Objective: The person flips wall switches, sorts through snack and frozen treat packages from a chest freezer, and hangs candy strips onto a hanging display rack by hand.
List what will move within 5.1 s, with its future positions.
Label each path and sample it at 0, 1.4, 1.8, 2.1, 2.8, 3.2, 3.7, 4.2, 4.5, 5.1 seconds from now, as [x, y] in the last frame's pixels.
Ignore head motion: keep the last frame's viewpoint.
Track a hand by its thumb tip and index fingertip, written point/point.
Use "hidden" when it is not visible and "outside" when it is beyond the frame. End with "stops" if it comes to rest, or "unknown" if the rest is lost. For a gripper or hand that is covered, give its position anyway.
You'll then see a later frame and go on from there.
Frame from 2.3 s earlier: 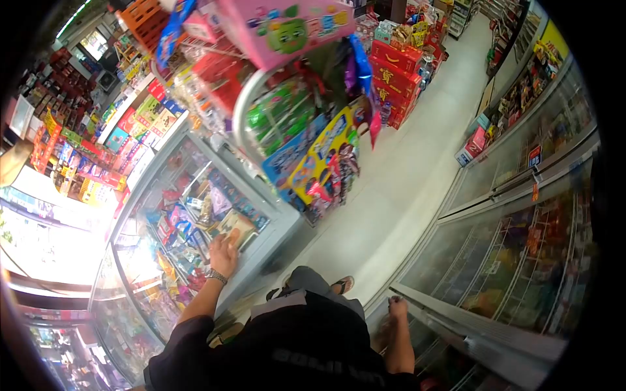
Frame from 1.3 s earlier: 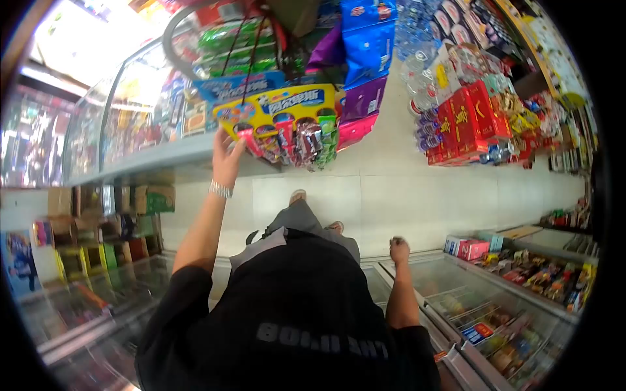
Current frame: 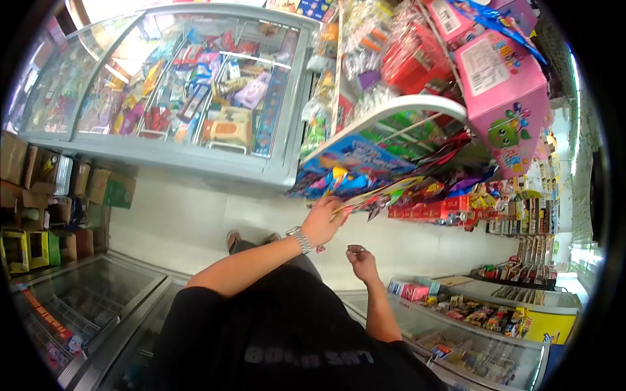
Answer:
clear plastic candy bag: hidden [327, 70] [245, 63] [209, 86] [199, 83] [212, 86] [212, 82] [197, 118] [179, 94] [197, 79]
bunch of yellow candy strips: hidden hidden [257, 88] [225, 102] [216, 110] hidden hidden hidden [177, 88] [201, 73]
left hand: [346, 212]/[342, 201] [332, 88]/[322, 94] [228, 79]/[235, 79] [173, 118]/[180, 107] [205, 90]/[221, 74] [213, 78]/[223, 65] [189, 104]/[194, 97] [189, 115]/[193, 112] [169, 56]/[172, 49] [154, 54]/[177, 57]
right hand: [348, 253]/[350, 249] [226, 247]/[235, 250] [229, 202]/[238, 203] [193, 123]/[200, 107] [236, 90]/[238, 91] [254, 96]/[260, 97] [209, 100]/[217, 94] [198, 125]/[205, 127] [224, 162]/[227, 164] [241, 125]/[246, 136]

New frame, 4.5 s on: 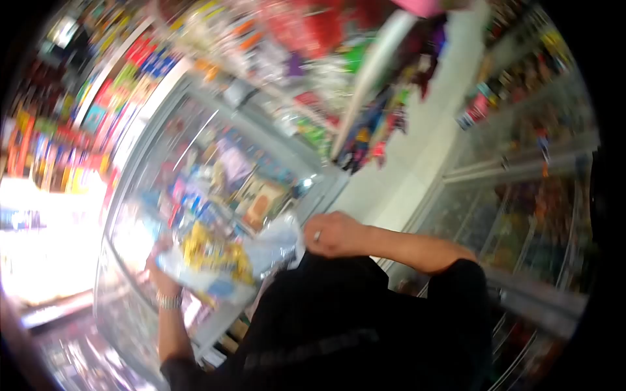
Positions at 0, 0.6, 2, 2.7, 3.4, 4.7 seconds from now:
clear plastic candy bag: [227, 259] [210, 227] [152, 303] [152, 303] hidden hidden
yellow candy strip: hidden hidden [142, 155] [260, 382] [398, 228] [409, 152]
yellow candy strip: hidden hidden [111, 138] outside [400, 234] [404, 191]
bunch of yellow candy strips: [215, 254] [198, 214] [237, 219] stops
left hand: [179, 252]/[172, 247] [161, 253]/[173, 231] [212, 260]/[172, 243] [229, 317]/[242, 253] [401, 223]/[392, 205] [407, 154]/[403, 149]
right hand: [310, 245]/[313, 242] [277, 207]/[288, 206] unknown

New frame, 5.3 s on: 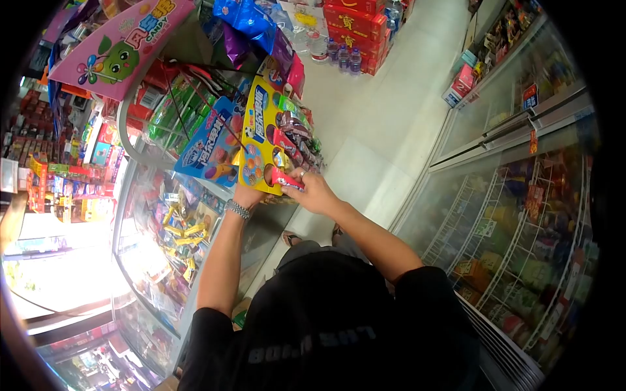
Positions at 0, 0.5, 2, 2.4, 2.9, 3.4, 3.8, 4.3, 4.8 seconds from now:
yellow candy display card: [258, 137] [253, 147] [261, 143] [266, 146] [272, 139] [266, 138] [242, 137] stops
yellow candy strip: hidden hidden [250, 166] [245, 167] [231, 182] [279, 173] stops
yellow candy strip: hidden hidden [240, 164] [237, 171] [221, 209] [254, 255] [253, 234] [259, 242] [303, 245]
red candy strip: [287, 180] [288, 165] [301, 189] [307, 194] [314, 190] [306, 188] [284, 210] [271, 258] [325, 191]
left hand: [275, 172]/[272, 167] [255, 179]/[249, 168] [267, 170]/[256, 161] [256, 167]/[248, 159] [174, 214]/[175, 209] [236, 236]/[233, 230] [253, 219]/[253, 213] [265, 229]/[267, 227] [313, 249]/[312, 228]
right hand: [285, 188]/[291, 177] [279, 179]/[280, 171] [280, 187]/[286, 178] [291, 192]/[296, 182] [300, 185]/[306, 174] [296, 187]/[300, 175] [277, 221]/[278, 217] [314, 271]/[316, 266] [311, 161]/[304, 160]

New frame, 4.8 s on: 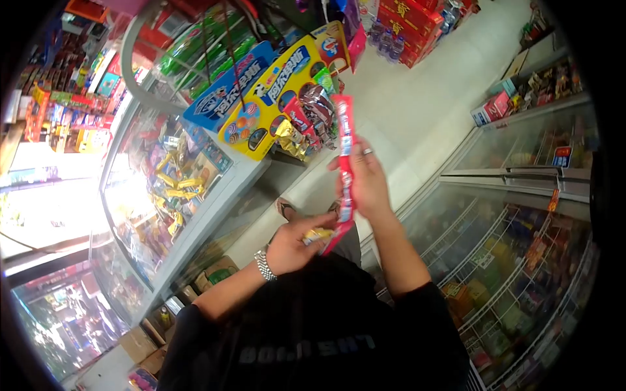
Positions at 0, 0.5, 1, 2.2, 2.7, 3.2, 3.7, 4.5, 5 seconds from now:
yellow candy display card: [272, 96] [283, 106] [293, 109] [295, 107] [294, 121] [284, 116] [274, 103] [291, 113] [291, 105]
yellow candy strip: [316, 236] [259, 174] [270, 176] [268, 177] [264, 184] [258, 178] [239, 167] [319, 176] [337, 150]
red candy strip: [345, 176] [321, 125] [332, 124] [309, 134] [331, 140] [302, 127] [303, 120] [318, 116] [318, 116]
left hand: [325, 242]/[330, 218] [276, 173]/[272, 162] [280, 184]/[280, 164] [282, 187]/[286, 174] [281, 188]/[283, 182] [275, 182]/[279, 170] [254, 164]/[252, 154] [273, 162]/[277, 147] [289, 155]/[291, 137]
right hand: [353, 146]/[342, 141] [322, 114]/[328, 123] [324, 107]/[330, 115] [326, 152]/[319, 125] [298, 116]/[310, 108] [299, 116]/[305, 107] [321, 135]/[324, 122] [316, 159]/[311, 158] [336, 144]/[329, 142]

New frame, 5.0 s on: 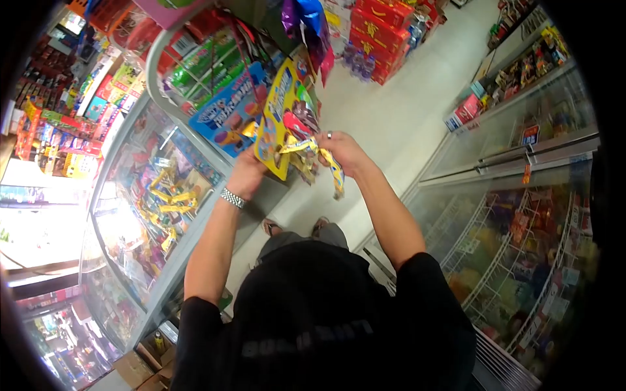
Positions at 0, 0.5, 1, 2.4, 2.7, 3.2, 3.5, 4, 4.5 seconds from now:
yellow candy display card: [277, 117] [282, 120] [276, 119] [286, 112] [286, 113] [290, 109] [275, 109] [265, 108] [265, 108]
yellow candy strip: [318, 152] [294, 154] [300, 167] [322, 150] [332, 147] [307, 155] [287, 158] [269, 162] [269, 162]
left hand: [278, 157]/[279, 143] [273, 154]/[277, 145] [262, 152]/[261, 143] [287, 154]/[282, 132] [283, 165]/[280, 129] [295, 175]/[288, 139] [294, 181]/[276, 147] [221, 166]/[219, 162] [172, 221]/[163, 202]
right hand: [316, 146]/[310, 145] [297, 144]/[297, 145] [320, 191]/[318, 185] [343, 155]/[339, 144] [335, 145]/[335, 143] [305, 152]/[306, 148] [306, 176]/[304, 160] [328, 159]/[328, 156] [295, 205]/[295, 205]

